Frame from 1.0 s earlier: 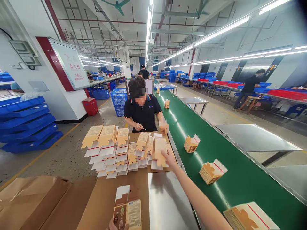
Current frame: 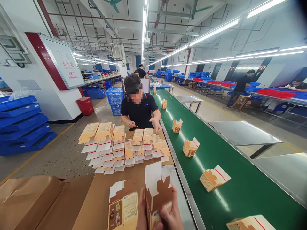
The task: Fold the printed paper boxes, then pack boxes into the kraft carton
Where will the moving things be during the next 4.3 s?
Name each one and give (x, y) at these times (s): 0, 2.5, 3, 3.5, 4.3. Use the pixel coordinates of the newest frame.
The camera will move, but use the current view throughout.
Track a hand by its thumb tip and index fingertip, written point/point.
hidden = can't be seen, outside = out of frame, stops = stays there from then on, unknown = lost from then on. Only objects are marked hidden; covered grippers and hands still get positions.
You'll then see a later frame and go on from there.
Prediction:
printed paper box: (159, 199) (152, 136) (152, 136) hidden hidden
printed paper box: (123, 211) (156, 201) (153, 205) (151, 212) (156, 142)
left hand: (155, 219)/(146, 188) (151, 214)/(144, 193) (143, 210)/(146, 202) (140, 198)/(144, 199) (121, 209)/(109, 214)
right hand: (163, 209)/(162, 180) (166, 210)/(160, 187) (163, 209)/(159, 206) outside/(156, 199) (159, 142)/(159, 141)

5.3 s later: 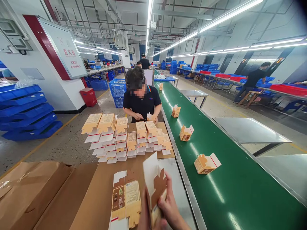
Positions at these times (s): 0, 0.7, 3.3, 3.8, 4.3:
printed paper box: (156, 192) (154, 197) (153, 131) stops
printed paper box: (126, 199) (126, 199) (137, 183) (155, 195) (157, 203)
left hand: (160, 214)/(144, 184) (147, 200)/(151, 199) unknown
right hand: (161, 201)/(157, 170) (156, 199)/(156, 204) (150, 173)/(148, 167) (165, 213)/(157, 183) (168, 210)/(158, 190)

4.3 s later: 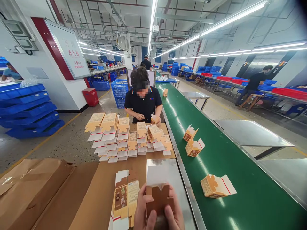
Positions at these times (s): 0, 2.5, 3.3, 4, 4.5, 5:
printed paper box: (126, 198) (159, 204) (154, 202) (146, 142) (155, 127) (166, 140)
left hand: (151, 209)/(155, 202) (153, 222)/(142, 191) (149, 202)/(152, 215) (119, 209)/(113, 211) (137, 151)/(139, 147) (137, 140)/(135, 135)
right hand: (169, 207)/(160, 188) (175, 229)/(165, 191) (160, 198)/(158, 212) (149, 145)/(151, 141) (159, 130)/(161, 128) (170, 142)/(171, 141)

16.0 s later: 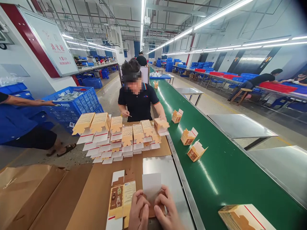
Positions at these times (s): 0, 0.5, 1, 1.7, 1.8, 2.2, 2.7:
printed paper box: (153, 201) (166, 152) (162, 141) (157, 127) stops
printed paper box: (122, 198) (123, 197) (123, 198) (159, 200) (157, 194) (156, 196) (153, 199)
left hand: (143, 199)/(148, 205) (120, 192)/(114, 193) (118, 197)/(110, 199) (154, 216)/(149, 188) (153, 214)/(147, 187) (144, 202)/(148, 192) (148, 205)/(152, 209)
right hand: (154, 208)/(154, 205) (172, 152)/(170, 152) unknown

